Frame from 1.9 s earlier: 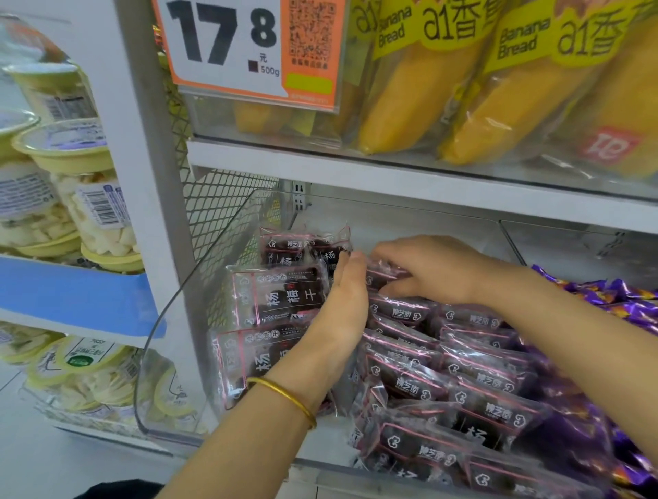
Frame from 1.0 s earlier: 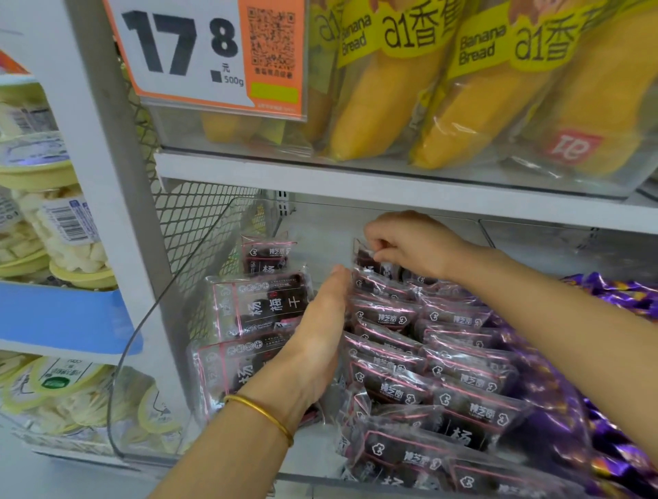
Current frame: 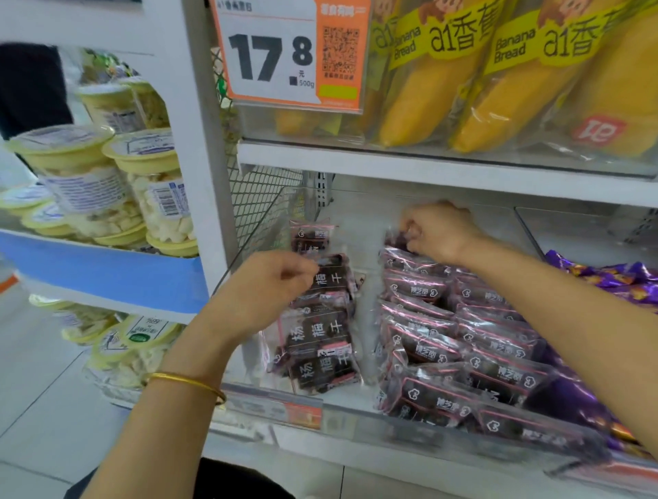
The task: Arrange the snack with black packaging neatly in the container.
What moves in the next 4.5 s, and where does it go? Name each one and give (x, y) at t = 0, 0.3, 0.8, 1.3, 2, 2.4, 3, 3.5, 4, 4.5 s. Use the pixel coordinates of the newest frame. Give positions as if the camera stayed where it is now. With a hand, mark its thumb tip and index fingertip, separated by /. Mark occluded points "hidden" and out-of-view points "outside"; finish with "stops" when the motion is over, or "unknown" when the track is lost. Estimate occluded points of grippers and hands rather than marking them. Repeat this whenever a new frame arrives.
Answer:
black dried bayberry packet: (401, 243) (409, 263) hidden hidden hidden hidden hidden hidden hidden hidden
black dried bayberry packet: (317, 329) (315, 331) (316, 349) (296, 362) (315, 370) (298, 363) (296, 359) (327, 385) stops
black dried bayberry packet: (325, 276) (325, 276) (324, 279) (306, 283) (319, 294) (322, 296) (306, 285) (321, 349) (327, 352) (327, 352)
black dried bayberry packet: hidden hidden hidden hidden hidden hidden hidden (316, 275) (305, 281) (309, 302)
left hand: (314, 277)/(325, 275) (297, 330)/(282, 299) (309, 316)/(305, 290) (300, 312)/(290, 317) (322, 355)/(309, 352) (299, 339)/(296, 334) (300, 339)/(300, 331) (333, 381)/(334, 315) (311, 336)/(332, 330) (307, 308)/(292, 314)
right hand: (408, 240)/(400, 230) (401, 224)/(382, 216) (333, 264)/(304, 259) (304, 299)/(305, 264) (311, 282)/(317, 266) (319, 290)/(298, 262) (312, 317)/(288, 239) (363, 337)/(334, 328) (300, 283)/(287, 257) (289, 311)/(278, 294)

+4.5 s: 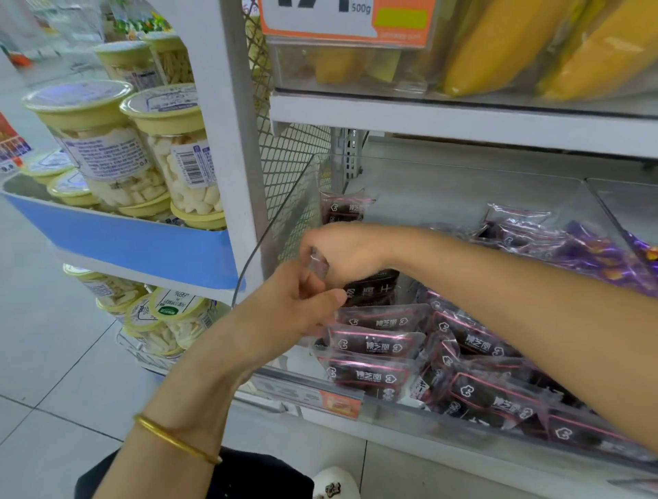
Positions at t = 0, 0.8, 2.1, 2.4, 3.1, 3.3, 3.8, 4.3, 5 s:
black dried bayberry packet: (344, 282) (333, 274) (383, 303) (384, 300) (375, 297) (368, 298) (381, 297) (383, 302) (388, 308)
black dried bayberry packet: hidden hidden (347, 258) (348, 261) (379, 248) (379, 253) (390, 256) (387, 264) hidden
left hand: (344, 289)/(327, 294) (343, 279)/(313, 253) (373, 286)/(369, 298) (375, 283)/(367, 297) (368, 257)/(361, 263) (371, 248)/(349, 219) (383, 265)/(389, 251) (382, 275)/(391, 258) (389, 259)/(394, 237)
right hand: (321, 290)/(308, 271) (343, 253)/(343, 234) (339, 254)/(362, 247) (323, 256)/(360, 241) (374, 248)/(392, 234) (378, 253)/(376, 247) (385, 242)/(353, 223) (373, 218)/(364, 218) (364, 202)/(354, 208)

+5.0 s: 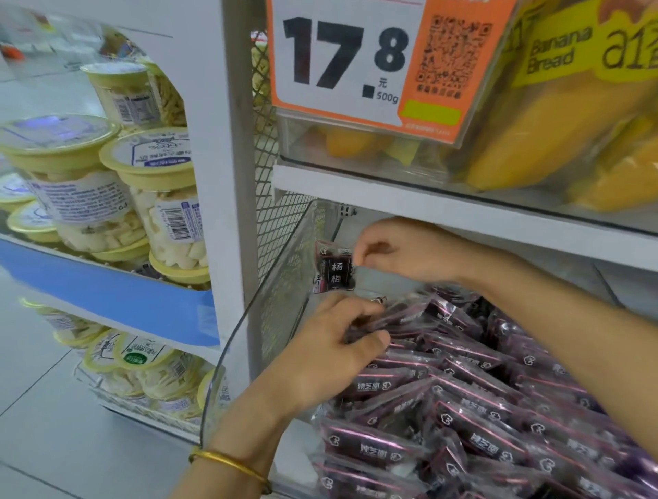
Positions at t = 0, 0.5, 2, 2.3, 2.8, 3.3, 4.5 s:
black dried bayberry packet: (382, 384) (382, 389) (375, 356) (375, 356) (381, 355) (399, 356) hidden
black dried bayberry packet: (335, 269) (337, 259) (398, 264) stops
left hand: (388, 331)/(392, 303) (396, 341)/(391, 301) (368, 232)/(377, 256) (348, 246)/(351, 264) (369, 266)/(374, 291) (379, 307)/(416, 340) (372, 307)/(368, 319)
right hand: (362, 259)/(351, 264) (329, 307)/(315, 302) (440, 301)/(458, 272) (464, 278)/(461, 271) (464, 282)/(460, 260) (462, 345)/(458, 312) (422, 332)/(431, 330)

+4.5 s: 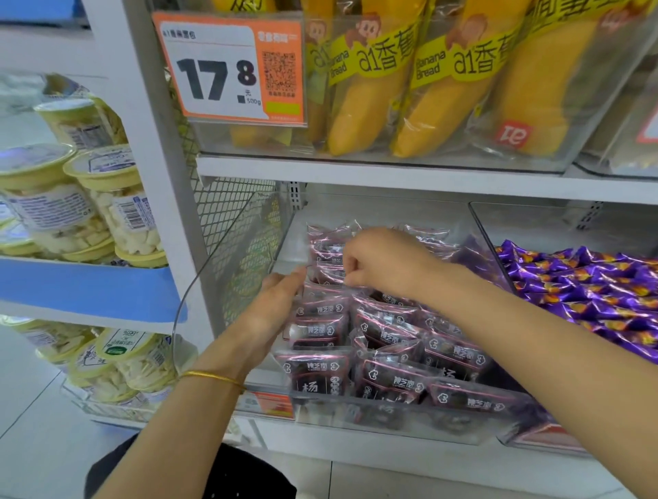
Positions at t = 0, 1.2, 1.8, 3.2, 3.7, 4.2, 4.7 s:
left hand: (302, 265)/(306, 278) (332, 232)/(306, 246) (322, 262)/(316, 278) (304, 270)/(320, 290) (317, 305)/(293, 311) (312, 304)/(300, 332) (402, 332)/(391, 283)
right hand: (344, 277)/(352, 276) (377, 228)/(384, 234) (391, 259)/(377, 253) (382, 302)/(378, 300) (386, 341)/(372, 341) (408, 329)/(393, 332) (459, 376)/(463, 370)

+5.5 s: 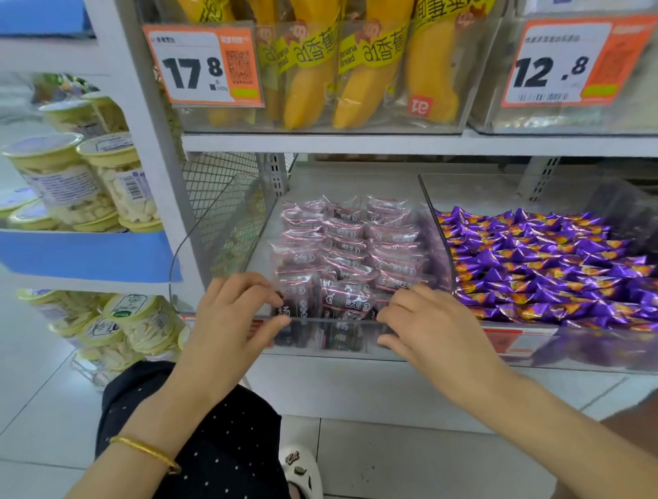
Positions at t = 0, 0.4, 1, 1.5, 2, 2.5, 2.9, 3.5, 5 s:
clear plastic bin of black snack packets: (321, 268) (321, 263) (324, 241) stops
clear plastic bin of purple candies: (543, 270) (543, 270) (543, 270) (543, 270) (543, 270) (543, 270) (543, 270) (543, 270) (518, 255)
left hand: (287, 314)/(278, 304) (274, 317)/(274, 309) (282, 288)/(282, 283) (313, 269)/(310, 240) (262, 233)/(266, 249) (277, 229)/(269, 222) (282, 238)/(283, 227) (332, 222)/(331, 201) (446, 252)/(431, 215)
right hand: (387, 357)/(393, 336) (389, 331)/(396, 323) (382, 286)/(385, 283) (344, 285)/(336, 253) (336, 235)/(326, 236) (309, 222)/(312, 231) (308, 234)/(314, 243) (472, 257)/(458, 254) (558, 287)/(565, 286)

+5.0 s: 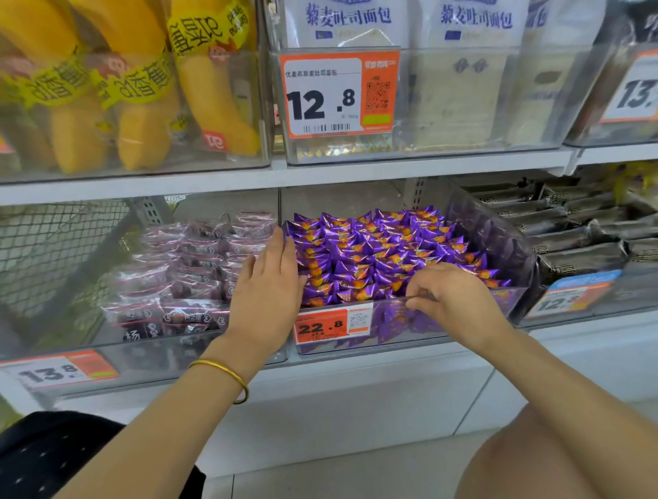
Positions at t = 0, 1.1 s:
left hand: (301, 282)/(284, 245) (372, 269)/(362, 243)
right hand: (406, 302)/(411, 300) (380, 261)/(385, 238)

